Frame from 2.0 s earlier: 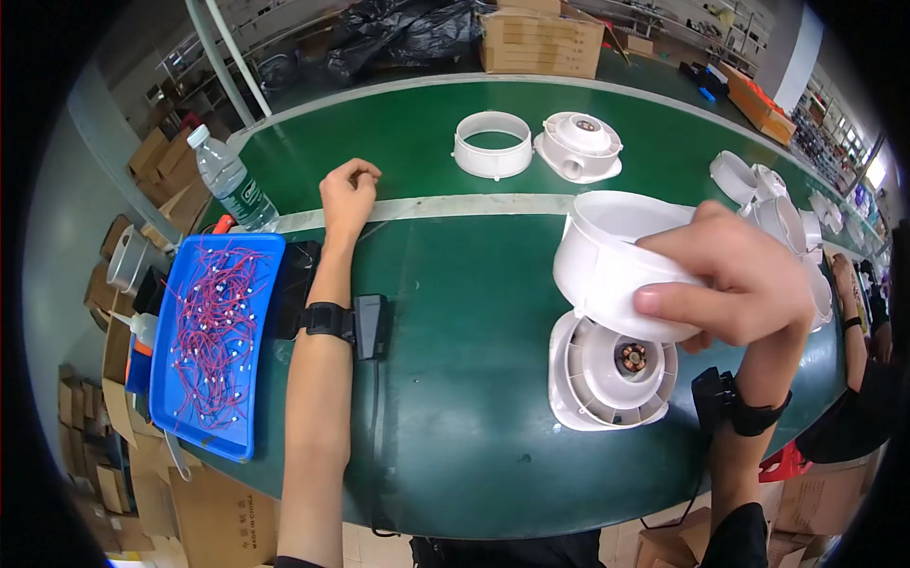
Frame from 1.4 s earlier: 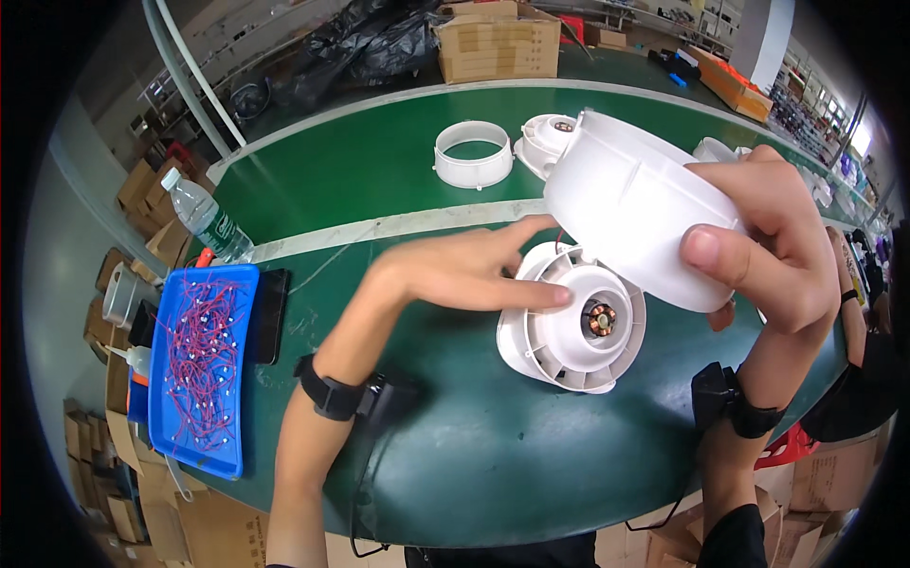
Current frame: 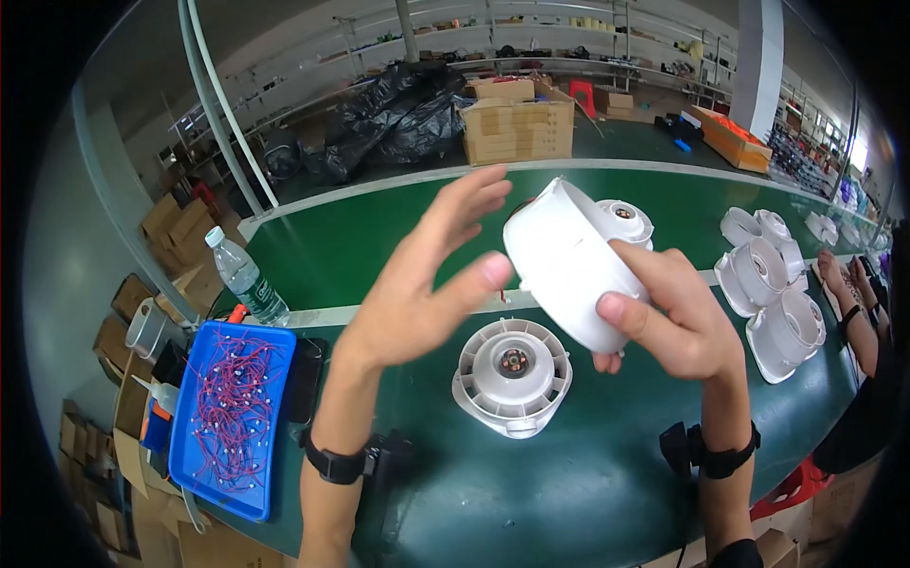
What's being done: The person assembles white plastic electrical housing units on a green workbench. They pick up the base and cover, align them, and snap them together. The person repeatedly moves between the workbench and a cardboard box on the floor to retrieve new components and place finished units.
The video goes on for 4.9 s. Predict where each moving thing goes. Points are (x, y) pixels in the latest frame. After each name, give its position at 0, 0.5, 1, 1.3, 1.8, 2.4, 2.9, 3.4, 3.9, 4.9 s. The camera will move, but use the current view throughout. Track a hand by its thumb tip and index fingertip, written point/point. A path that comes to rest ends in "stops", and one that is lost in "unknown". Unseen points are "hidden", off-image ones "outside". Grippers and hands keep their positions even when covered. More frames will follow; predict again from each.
white plastic ring cover: (572, 266) (571, 288) (570, 291) (573, 294) (573, 298) (551, 302) (373, 250) (381, 265) (346, 273) (447, 271)
white motor housing base: (512, 375) (512, 375) (512, 375) (512, 375) (512, 375) (512, 375) (512, 375) (505, 353) (485, 254) (539, 256)
left hand: (520, 273)/(497, 176) (520, 257)/(541, 193) (544, 277)/(542, 203) (539, 289)/(546, 210) (516, 258)/(525, 245) (501, 295)/(515, 243) (396, 277)/(385, 246) (376, 273)/(377, 254) (383, 275)/(385, 259) (366, 272)/(375, 266)
right hand: (602, 307)/(581, 302) (609, 293)/(595, 329) (619, 284)/(597, 321) (616, 296)/(606, 327) (660, 201)/(589, 221) (604, 293)/(552, 277) (572, 375)/(564, 356) (512, 395)/(529, 384) (508, 268)/(521, 252) (774, 356)/(783, 340)

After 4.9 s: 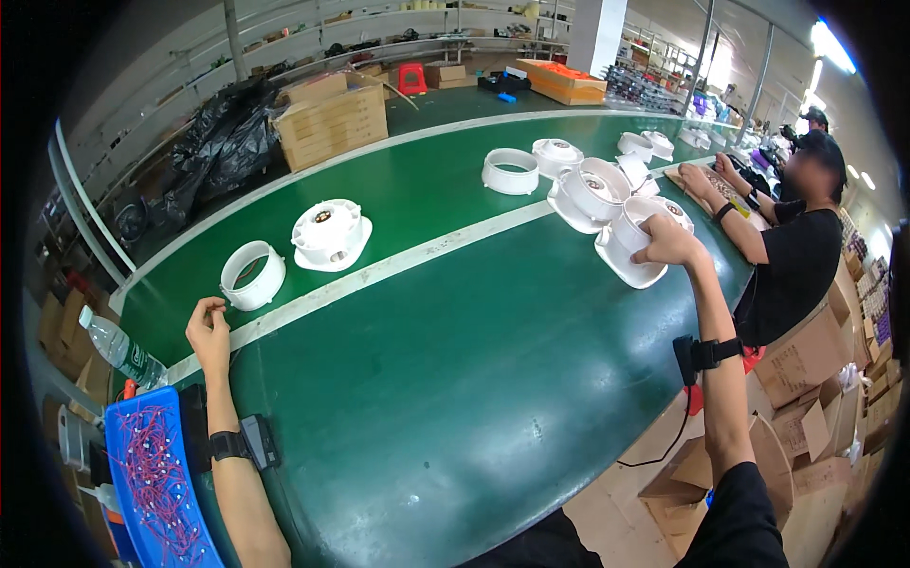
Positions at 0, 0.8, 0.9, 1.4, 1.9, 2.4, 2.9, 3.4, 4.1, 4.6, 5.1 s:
white plastic ring cover: (650, 231) (362, 421) stops
white motor housing base: (634, 256) (373, 442) stops
white plastic ring cover: (594, 189) (594, 189) (584, 199) (553, 204) (355, 307) (278, 360) stops
white motor housing base: (579, 206) (579, 206) (564, 207) (543, 224) (360, 326) (315, 339) stops
white motor housing base: hidden (656, 226) (656, 226) (656, 226) (656, 226) (656, 226) (656, 226) (658, 226) (515, 326) (491, 330) (371, 210)
left hand: (211, 311)/(217, 302) (211, 314)/(217, 308) (215, 310)/(220, 304) (217, 309)/(222, 300) (218, 307)/(222, 300) (220, 298)/(227, 288) (197, 262)/(207, 251) (162, 249)/(175, 236) (140, 253)/(153, 239) (126, 250)/(141, 235) (100, 249)/(108, 237)
right hand: (632, 261)/(638, 244) (538, 236)/(560, 230) (583, 226)/(605, 220) (546, 228)/(551, 214) (354, 316)/(382, 316) (518, 391)/(493, 277) (466, 413)/(436, 325) (644, 241)/(654, 221) (572, 227)/(568, 204) (513, 374)/(456, 294) (398, 230)/(383, 165)

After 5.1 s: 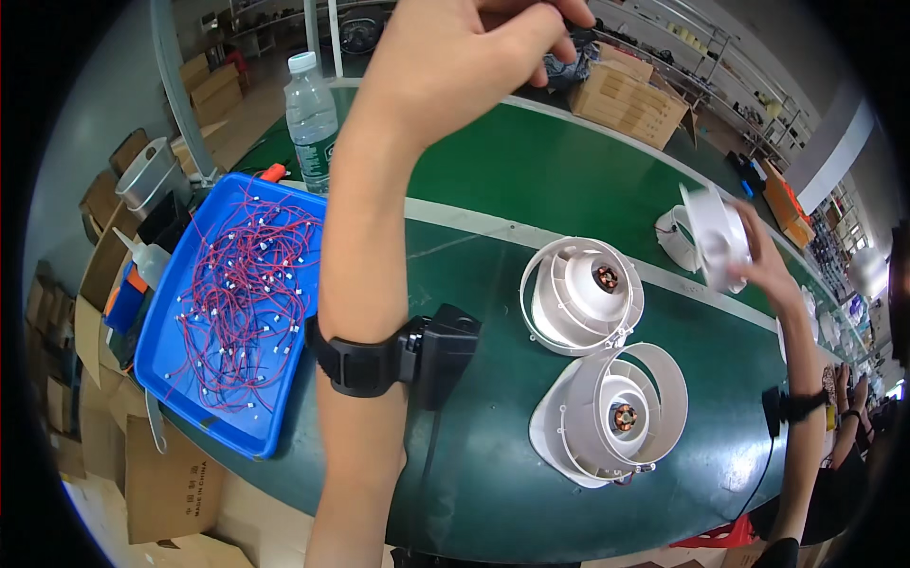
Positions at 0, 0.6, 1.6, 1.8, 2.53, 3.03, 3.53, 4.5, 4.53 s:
white motor housing base: (715, 239) (536, 175) (685, 210) stops
white plastic ring cover: (805, 337) (805, 337) (804, 340) (804, 336) (804, 317) (760, 275) (751, 298) (790, 284) (793, 283)
white motor housing base: (794, 340) (794, 340) (794, 340) (793, 328) (720, 355) stops
left hand: (554, 14)/(581, 21) (591, 62)/(601, 68) (569, 79)/(575, 91) (584, 95)/(591, 107) (629, 113)/(637, 124) (728, 184)/(725, 154) (750, 340)/(749, 208) (733, 201)/(748, 164) (731, 200)/(750, 155)
right hand: (726, 272)/(722, 204) (530, 202)/(542, 140) (794, 353)/(802, 347) (785, 345)/(794, 336) (792, 330)/(781, 317) (768, 318)/(755, 337) (757, 352)/(729, 345) (834, 273)/(793, 278) (830, 270)/(789, 276)

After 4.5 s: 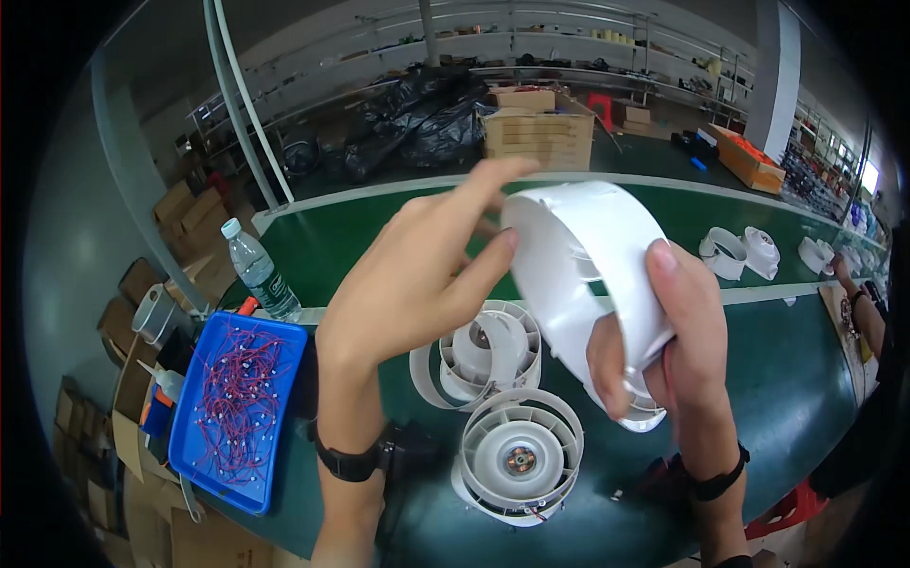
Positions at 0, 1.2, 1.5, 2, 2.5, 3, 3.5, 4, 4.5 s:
white plastic ring cover: (520, 449) (520, 449) (520, 449) (520, 449) (520, 449) (520, 449) (520, 449) (520, 449) (546, 436)
white plastic ring cover: (590, 295) (611, 267) (601, 300) (466, 221) (384, 266) (377, 273) stops
white motor housing base: (641, 415) (641, 415) (641, 415) (641, 415) (632, 386) (629, 374) (573, 259) (549, 237) (549, 237)
left hand: (507, 239)/(531, 173) (544, 206)/(560, 180) (571, 269)/(566, 170) (446, 229)/(435, 213) (386, 230)/(386, 213) (390, 203)/(405, 196) (355, 186)/(372, 177) (390, 223)/(410, 205) (482, 296)/(514, 267)
right hand: (658, 248)/(592, 288) (572, 317)/(565, 295) (663, 297)/(607, 340) (635, 269)/(634, 248) (605, 351)/(614, 335) (607, 382)/(606, 345) (563, 271)/(531, 251) (537, 314)/(529, 309) (580, 376)/(579, 369)

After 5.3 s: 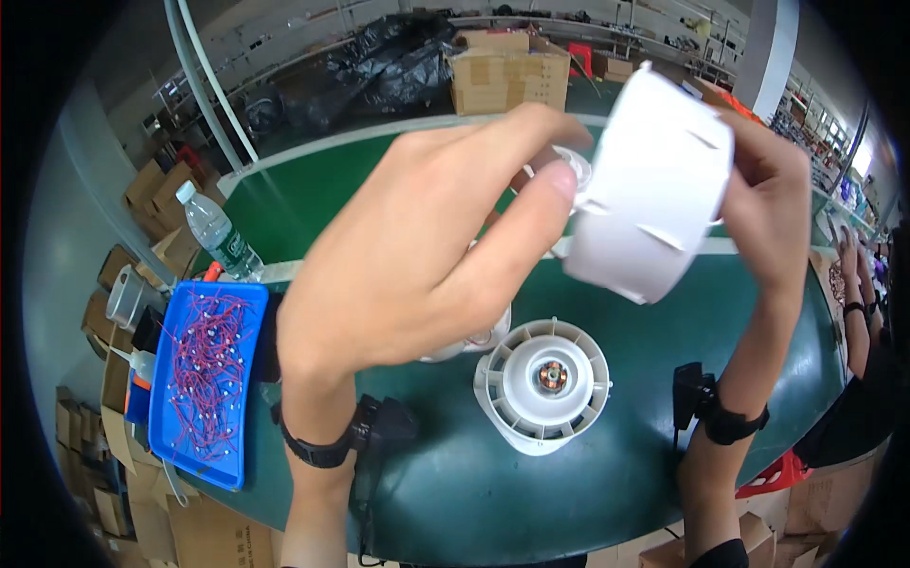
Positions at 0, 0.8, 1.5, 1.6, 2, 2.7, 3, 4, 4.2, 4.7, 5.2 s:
white plastic ring cover: (651, 185) (585, 81) (534, 136) (537, 132) (549, 173) (600, 152) (577, 167) (600, 167) (607, 171) (612, 168) (634, 201)
left hand: (567, 177)/(573, 147) (555, 202)/(545, 176) (566, 247)/(488, 8) (566, 228)/(484, 6) (405, 62)/(508, 44) (614, 222)/(573, 41) (559, 136)/(538, 45) (537, 141)/(558, 52) (544, 138)/(550, 47) (559, 129)/(573, 55) (502, 102)/(507, 80)
right hand: (705, 142)/(685, 120) (676, 111)/(617, 85) (624, 277)/(582, 180) (632, 288)/(589, 186) (706, 345)/(632, 252) (677, 128)/(621, 160) (651, 149)/(604, 167) (687, 179)/(634, 173) (700, 181)/(644, 178) (687, 181)/(642, 175) (705, 112)/(722, 171)

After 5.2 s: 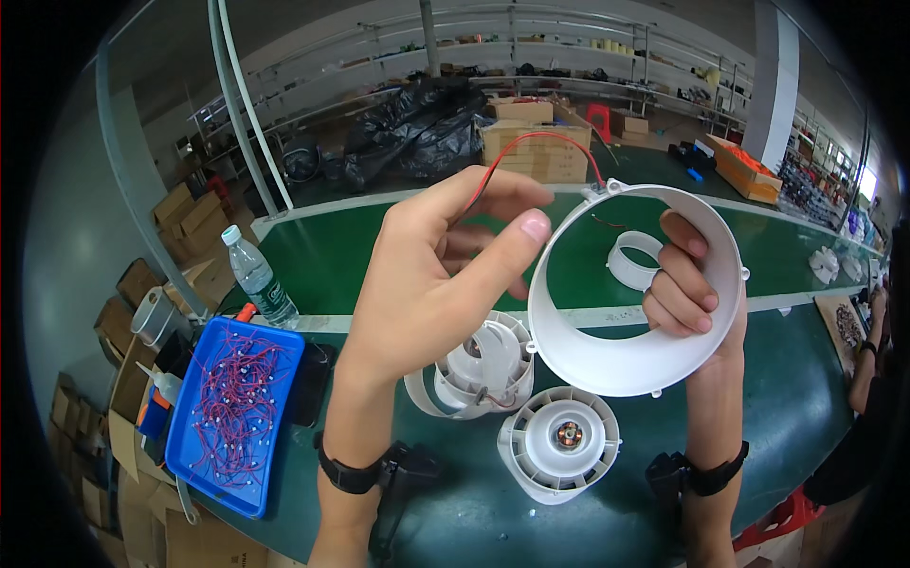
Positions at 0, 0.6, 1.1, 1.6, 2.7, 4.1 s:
white plastic ring cover: (636, 290) (435, 204) (424, 252) (439, 251) (489, 250) (489, 250)
white motor housing base: (560, 443) (560, 443) (539, 450) (541, 449) (587, 266) (556, 270)
white plastic ring cover: (456, 373) (456, 373) (456, 373) (456, 373) (456, 373) (491, 368)
left hand: (539, 225)/(541, 196) (419, 243)/(422, 230) (409, 280)/(404, 248) (393, 270)/(406, 240) (390, 239)/(405, 210) (475, 267)/(491, 252)
right hand: (698, 208)/(708, 261) (582, 347)/(565, 317) (566, 468)/(549, 406) (557, 468)/(550, 409) (576, 265)/(586, 230) (527, 325)/(504, 300)

